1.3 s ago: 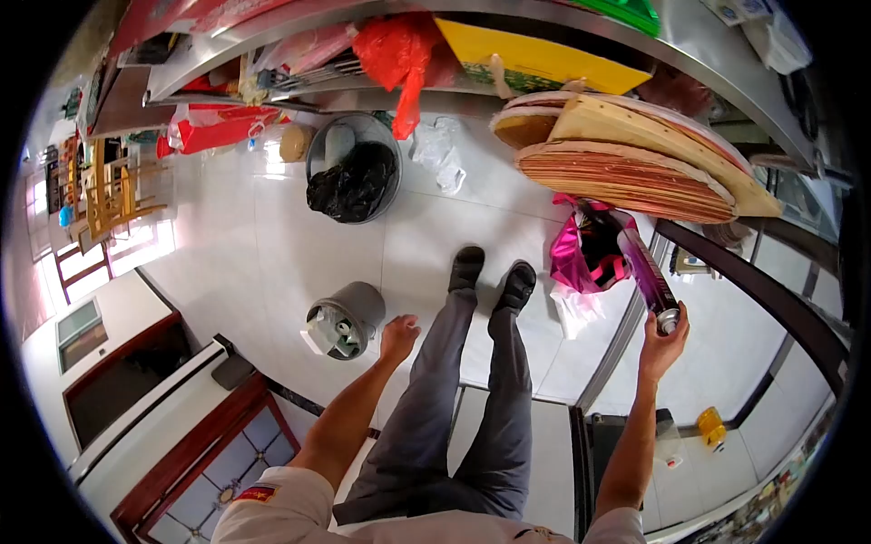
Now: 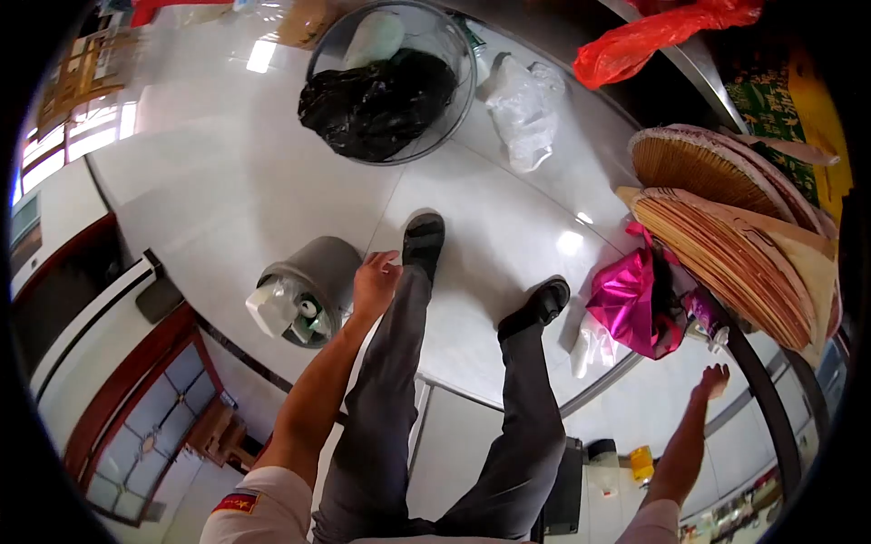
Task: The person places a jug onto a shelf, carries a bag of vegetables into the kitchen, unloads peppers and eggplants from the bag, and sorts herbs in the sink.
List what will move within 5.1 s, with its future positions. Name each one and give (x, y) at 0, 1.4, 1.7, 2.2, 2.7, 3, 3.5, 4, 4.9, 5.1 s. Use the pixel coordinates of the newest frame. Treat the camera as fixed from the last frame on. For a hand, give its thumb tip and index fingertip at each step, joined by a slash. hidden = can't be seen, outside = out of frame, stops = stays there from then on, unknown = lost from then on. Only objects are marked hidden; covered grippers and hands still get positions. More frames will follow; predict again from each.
green drink can: (470, 33) (517, 99) (329, 229) (285, 327) (300, 314) (300, 319) (306, 326) stops
crumpled white plastic bag: (524, 109) (524, 109) (524, 109) (524, 109) (534, 153) (554, 152) (264, 234) (304, 320) hidden hidden
left hand: (398, 268)/(396, 256) (390, 204)/(390, 191) (340, 258)/(296, 227) (288, 335)/(265, 328) (301, 321)/(276, 316) (301, 331)/(278, 325) (306, 345)/(279, 340) (309, 345)/(281, 335) (313, 304)/(312, 291) (310, 312)/(304, 301)
right hand: (714, 365)/(724, 362) (510, 127)/(530, 91) (342, 252)/(328, 216) (455, 158)/(451, 145) (553, 159)/(554, 143) (569, 157)/(557, 150) (291, 250)/(272, 246) (310, 312)/(305, 318) (553, 218)/(549, 207) (566, 211)/(562, 202)

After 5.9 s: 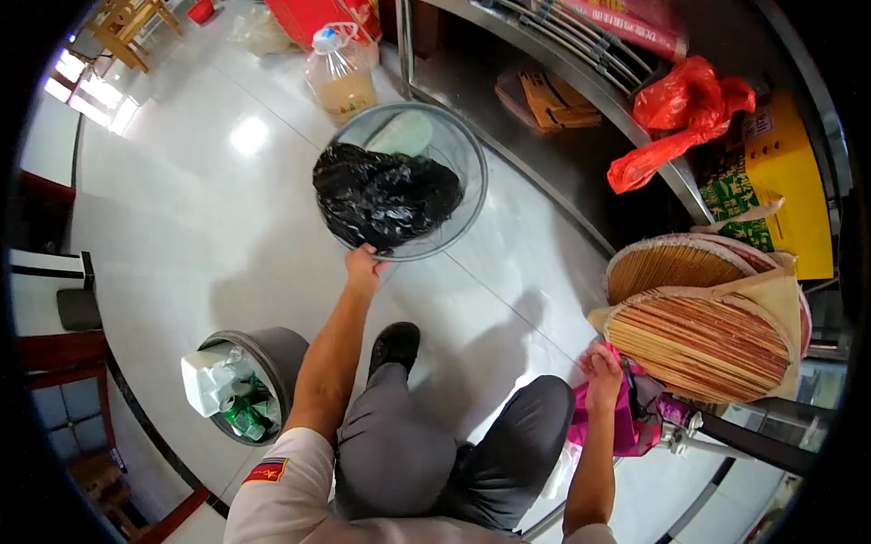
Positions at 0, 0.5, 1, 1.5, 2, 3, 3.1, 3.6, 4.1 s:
round metal basin with black bag and gourd: (401, 181) (387, 181) (382, 179) (381, 171) (369, 159) (327, 115) stops
clear plastic jug of grain: (342, 78) (342, 78) (342, 78) (342, 78) (319, 79) (315, 120) (375, 103) (473, 63) (469, 65)
left hand: (373, 247)/(374, 241) (333, 231)/(330, 231) (348, 243)/(345, 231) (323, 76)/(314, 52) (292, 60)/(287, 47) (268, 60)/(271, 39) (340, 51)/(338, 31) (476, 28)/(453, 1) (477, 34)/(453, 9)
right hand: (597, 355)/(596, 347) (564, 323)/(561, 315) (441, 234)/(457, 226) (423, 247)/(425, 244) (403, 252)/(410, 234) (390, 235)/(388, 230) (432, 248)/(432, 240) (493, 294)/(494, 286) (495, 307)/(496, 296)

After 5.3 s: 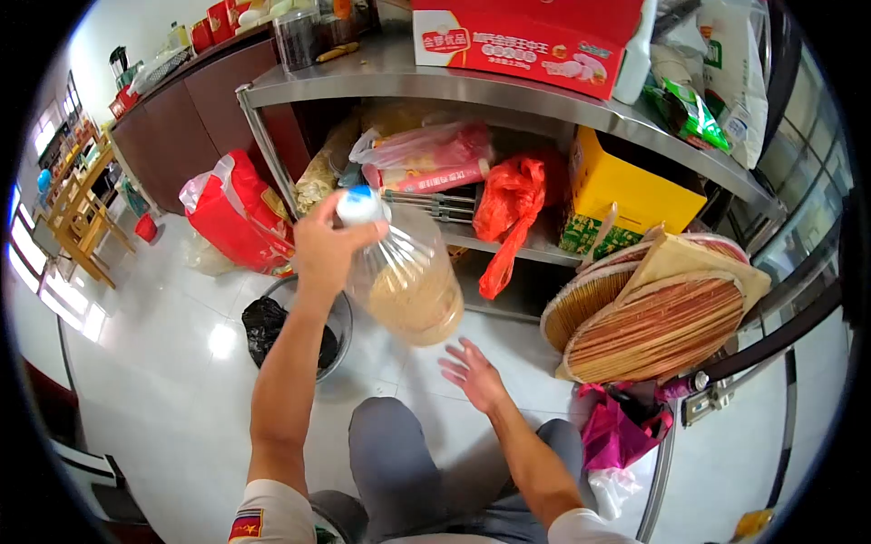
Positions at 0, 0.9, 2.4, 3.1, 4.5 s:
clear plastic jug of grain: (403, 272) (452, 203) (269, 236) (302, 240) hidden
left hand: (377, 228)/(365, 203) (461, 148)/(434, 125) (257, 214)/(243, 213) (296, 221)/(284, 214) (542, 415)/(548, 405)
right hand: (469, 351)/(460, 342) (475, 266)/(455, 258) (342, 358)/(348, 343) (377, 377)/(372, 361) (668, 415)/(676, 406)

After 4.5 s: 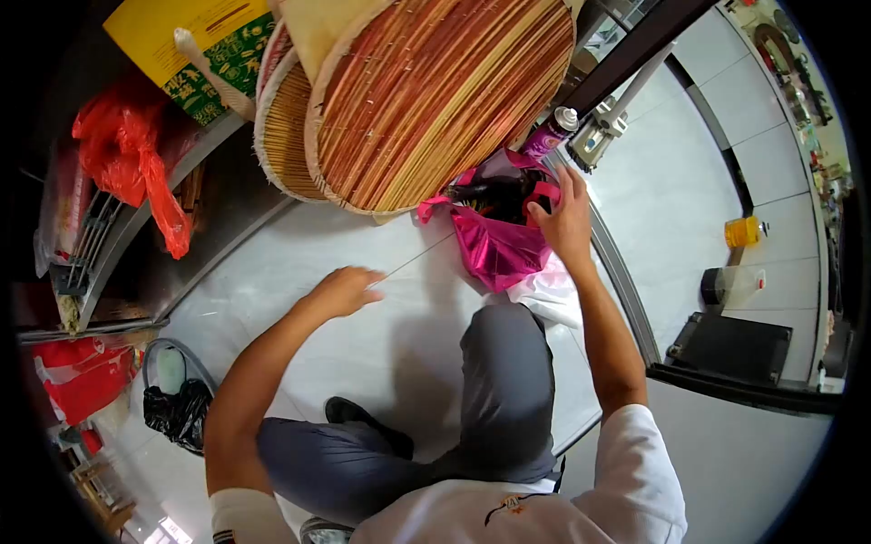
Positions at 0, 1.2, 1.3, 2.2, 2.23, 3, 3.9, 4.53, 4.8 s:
flat white plastic bag: (550, 294) (600, 298) (628, 289) (258, 404) (248, 420) outside (337, 525) hidden hidden
pink tote bag of vegetables: (498, 228) (527, 226) (519, 224) (507, 228) stops
left hand: (380, 296)/(382, 275) (494, 208)/(494, 198) (484, 207)/(484, 196) (257, 484)/(234, 412) (266, 494)/(228, 431) outside (367, 533)/(370, 534) outside/(364, 542) outside/(293, 540)
right hand: (548, 196)/(552, 178) (612, 304)/(614, 296) (640, 293)/(641, 287) (284, 395)/(254, 409) (267, 409)/(240, 424) (261, 451)/(246, 456) (355, 325)/(339, 325) (539, 241)/(532, 230) (563, 228)/(577, 196)

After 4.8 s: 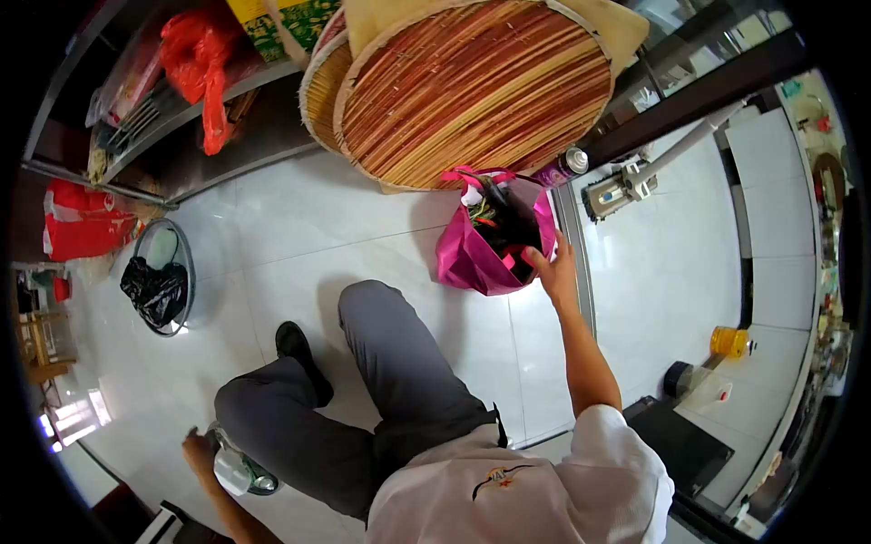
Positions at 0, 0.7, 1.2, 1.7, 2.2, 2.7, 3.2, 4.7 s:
pink tote bag of vegetables: (494, 237) (506, 262) (499, 257) (494, 263) (496, 261) (501, 267) (503, 267) (488, 264)
bunch of green and red chili peppers: hidden hidden hidden hidden hidden hidden (533, 248) (505, 216)
left hand: (200, 438)/(196, 429) (509, 247)/(486, 211) (458, 260)/(476, 230) (447, 272)/(460, 232) (453, 271)/(461, 234) (450, 274)/(456, 239) (454, 269)/(457, 239) (492, 187)/(494, 172)
right hand: (532, 253)/(557, 231) (536, 325)/(548, 306) (540, 283)/(547, 262) (503, 264)/(499, 248) (483, 257)/(481, 241) (506, 302)/(505, 291) (530, 266)/(522, 252) (518, 262)/(517, 268)

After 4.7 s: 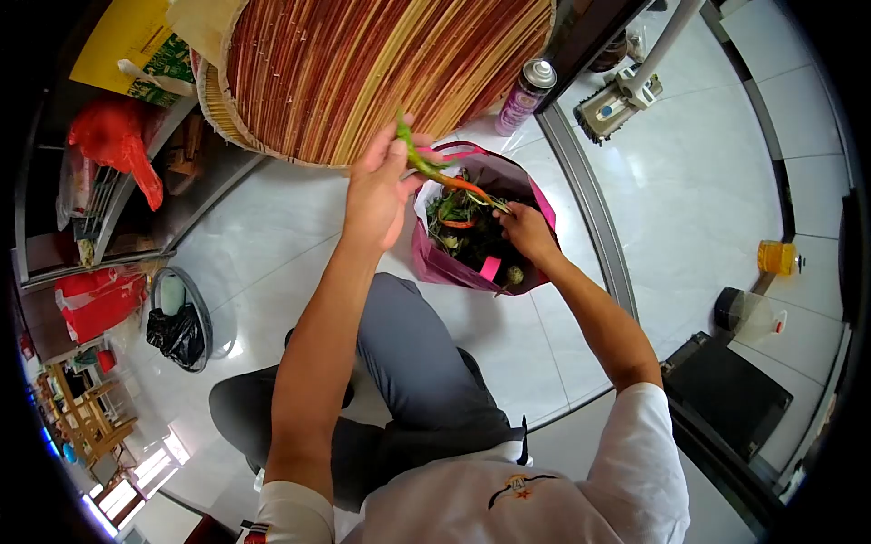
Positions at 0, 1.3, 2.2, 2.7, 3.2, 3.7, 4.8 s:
pink tote bag of vegetables: (482, 220) (486, 215) (748, 232) (812, 186) (813, 154) (800, 119) hidden
bunch of green and red chili peppers: (435, 171) (389, 274) (657, 277) (762, 92) hidden hidden hidden
left hand: (400, 141)/(408, 121) (428, 207)/(391, 187) (686, 214)/(672, 208) (772, 72)/(758, 62) unknown
right hand: (499, 216)/(501, 222) (547, 269)/(549, 268) (789, 271)/(784, 268) (833, 230)/(829, 228) (837, 193)/(834, 194) (819, 148)/(818, 147) unknown

